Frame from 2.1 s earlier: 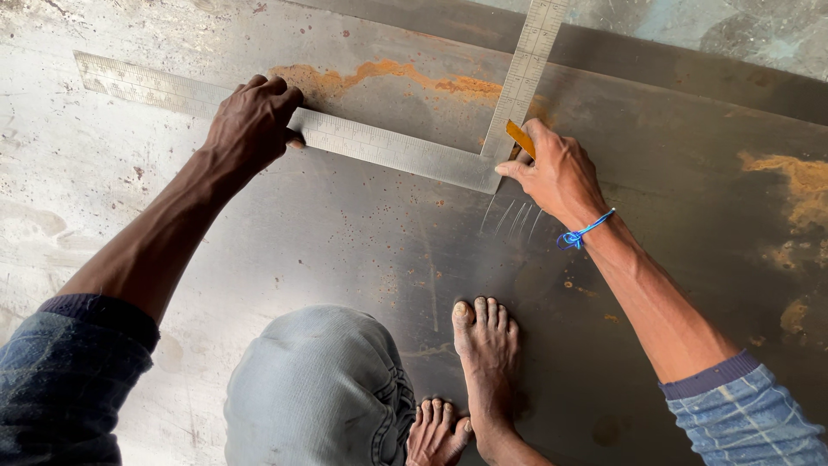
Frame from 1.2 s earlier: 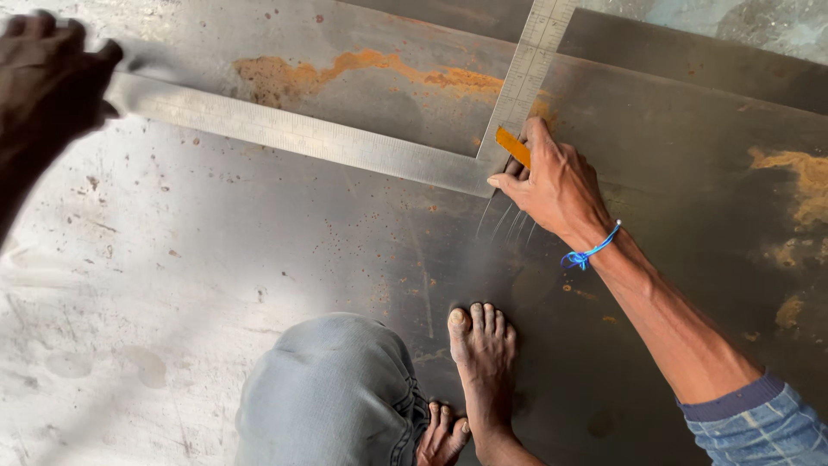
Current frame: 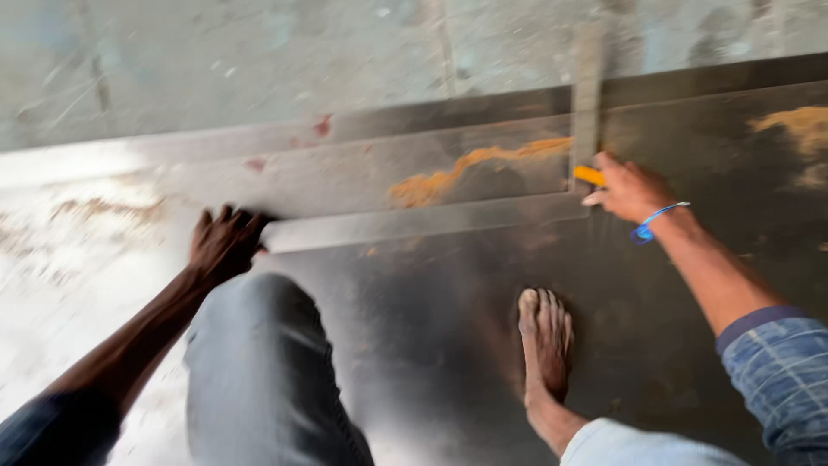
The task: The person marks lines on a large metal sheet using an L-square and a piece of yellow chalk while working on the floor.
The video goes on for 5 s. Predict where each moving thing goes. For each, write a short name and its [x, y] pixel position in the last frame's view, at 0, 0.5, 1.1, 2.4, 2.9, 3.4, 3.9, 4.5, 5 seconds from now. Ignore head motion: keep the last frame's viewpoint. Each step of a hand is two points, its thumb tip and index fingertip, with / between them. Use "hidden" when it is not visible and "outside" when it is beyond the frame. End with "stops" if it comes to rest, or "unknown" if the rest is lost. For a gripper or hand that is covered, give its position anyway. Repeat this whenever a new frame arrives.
steel L-square ruler: [453, 217] [453, 213] [433, 218] [434, 216] [431, 217] [428, 218] [429, 224] [430, 220] [422, 216]
yellow marking tool: [591, 176] [597, 165] [604, 184] [357, 251] [355, 253] [348, 256] [346, 356] [359, 309] [351, 304]
right hand: [590, 199]/[608, 170] [593, 204]/[610, 170] [577, 208]/[608, 180] [347, 256]/[356, 246] [343, 266]/[346, 247] [338, 261]/[340, 245] [333, 356]/[340, 345] [354, 316]/[357, 301] [348, 314]/[354, 303]

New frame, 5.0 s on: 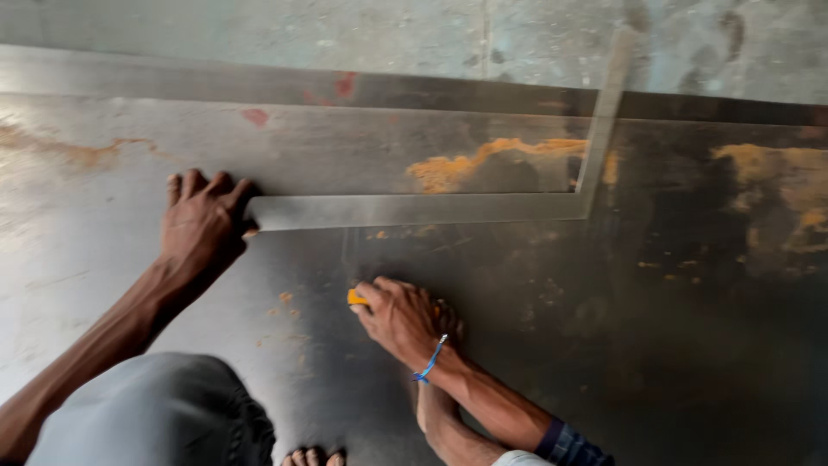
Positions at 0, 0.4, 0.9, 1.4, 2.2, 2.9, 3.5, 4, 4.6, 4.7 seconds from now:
steel L-square ruler: [433, 208] [445, 213] [446, 216] [395, 214] [437, 212] [442, 213] [440, 214] [446, 222] [441, 211] [446, 215]
yellow marking tool: [358, 298] [366, 300] [360, 303] [383, 297] [360, 302] [361, 250] [349, 242] [353, 318] [344, 247] [337, 248]
left hand: [252, 232]/[251, 191] [279, 221]/[282, 179] [244, 232]/[253, 188] [260, 215]/[265, 185] [252, 229]/[253, 188] [245, 224]/[250, 190] [247, 223]/[251, 190] [249, 236]/[243, 205] [248, 225]/[245, 192] [249, 226]/[247, 192]
right hand: [355, 308]/[361, 296] [367, 316]/[373, 307] [358, 312]/[359, 300] [372, 305]/[373, 285] [352, 310]/[359, 296] [346, 262]/[352, 245] [338, 255]/[350, 248] [340, 322]/[348, 311] [329, 263]/[335, 247] [326, 253]/[329, 237]

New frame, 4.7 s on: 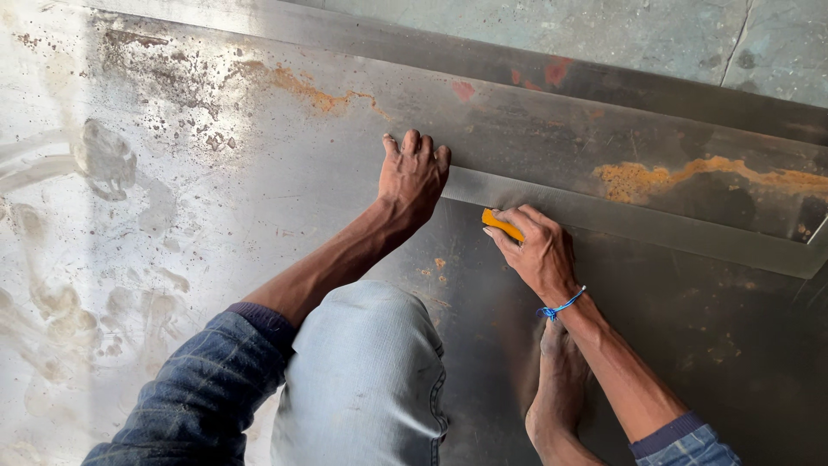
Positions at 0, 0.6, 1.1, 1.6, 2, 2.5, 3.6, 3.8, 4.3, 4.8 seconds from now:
steel L-square ruler: [631, 221] [625, 217] [518, 184] [354, 168] [355, 165] [355, 163] [338, 168] [337, 168] [351, 185] [325, 171]
yellow marking tool: [503, 227] [476, 251] [491, 204] [506, 154] [507, 150] [501, 158] [498, 161] [514, 165] [522, 191] [446, 189]
left hand: [424, 185]/[431, 154] [424, 186]/[430, 157] [323, 139]/[321, 109] [250, 164]/[245, 128] [246, 159]/[244, 133] [248, 159]/[248, 128] [190, 160]/[176, 117] [153, 123]/[152, 122] [163, 156]/[167, 131] [175, 158]/[173, 117]
right hand: [491, 228]/[499, 214] [466, 281]/[478, 283] [702, 215]/[731, 202] [482, 184]/[509, 166] [482, 183]/[510, 170] [483, 191]/[510, 158] [476, 196]/[508, 167] [487, 197]/[521, 171] [496, 216]/[527, 191] [410, 240]/[438, 218]

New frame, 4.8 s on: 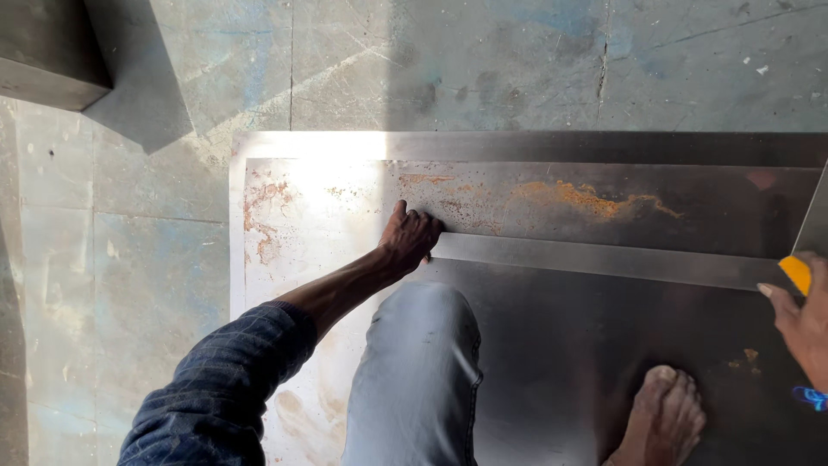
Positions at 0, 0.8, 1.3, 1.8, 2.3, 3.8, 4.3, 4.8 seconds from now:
steel L-square ruler: [615, 263] [593, 257] [595, 254] [592, 257] [590, 257] [587, 261] [586, 260] [594, 260]
yellow marking tool: [798, 274] [513, 277] [484, 376] [500, 277] [454, 412] [551, 286] [516, 287] [494, 278]
right hand: [756, 330]/[787, 304] [500, 281]/[507, 267] [471, 363]/[478, 355] [490, 281]/[495, 267] [450, 390]/[454, 380] [532, 282]/[540, 266] [500, 288]/[506, 274] [484, 282]/[488, 268]

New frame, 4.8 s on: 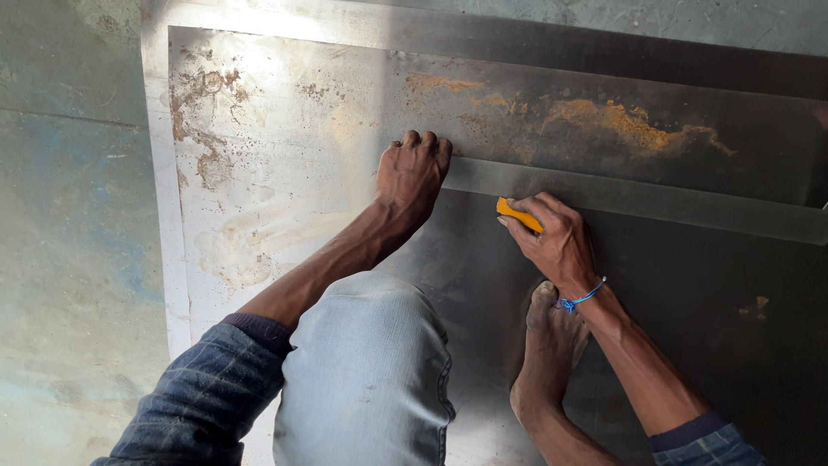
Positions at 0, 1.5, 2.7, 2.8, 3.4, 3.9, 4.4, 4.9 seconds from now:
steel L-square ruler: [640, 199] [629, 165] [358, 159] [357, 157] [378, 156] [385, 160] [384, 161] [354, 162]
yellow marking tool: [520, 216] [459, 327] [505, 138] [505, 138] [524, 138] [532, 139] [522, 141] [511, 146]
left hand: [424, 175]/[434, 146] [422, 158]/[431, 131] [280, 162]/[298, 128] [282, 161]/[298, 127] [288, 155]/[276, 129] [289, 156]/[280, 135] [288, 157]/[277, 136] [207, 159]/[195, 112]
right hand: [507, 221]/[513, 204] [473, 285]/[520, 262] [490, 168]/[503, 159] [489, 169]/[505, 154] [503, 167]/[533, 135] [509, 170]/[542, 133] [495, 175]/[525, 136] [489, 178]/[513, 145]

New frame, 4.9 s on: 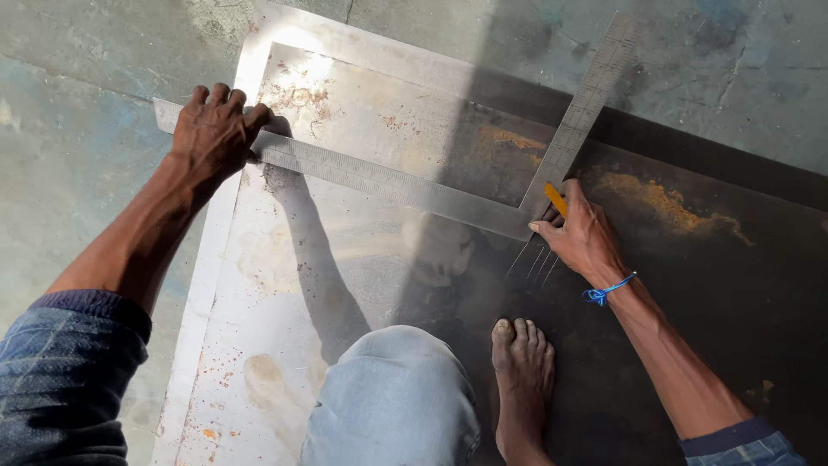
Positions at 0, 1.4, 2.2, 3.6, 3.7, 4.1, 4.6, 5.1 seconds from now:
steel L-square ruler: [408, 189] [427, 187] [393, 184] [403, 187] [404, 188] [412, 190] [418, 187] [402, 182]
yellow marking tool: [558, 201] [595, 201] [536, 207] [539, 208] [537, 208] [537, 219] [611, 241] [270, 180]
left hand: [264, 161]/[264, 117] [236, 144]/[233, 114] [205, 143]/[204, 103] [209, 144]/[219, 104] [207, 143]/[217, 104] [207, 148]/[211, 106] [225, 129]/[229, 106] [239, 160]/[247, 105]
right hand: [532, 225]/[558, 199] [562, 225]/[577, 224] [529, 222]/[546, 207] [527, 226]/[546, 215] [527, 224]/[544, 213] [546, 221]/[547, 213] [582, 250]/[575, 211] [263, 192]/[264, 170]

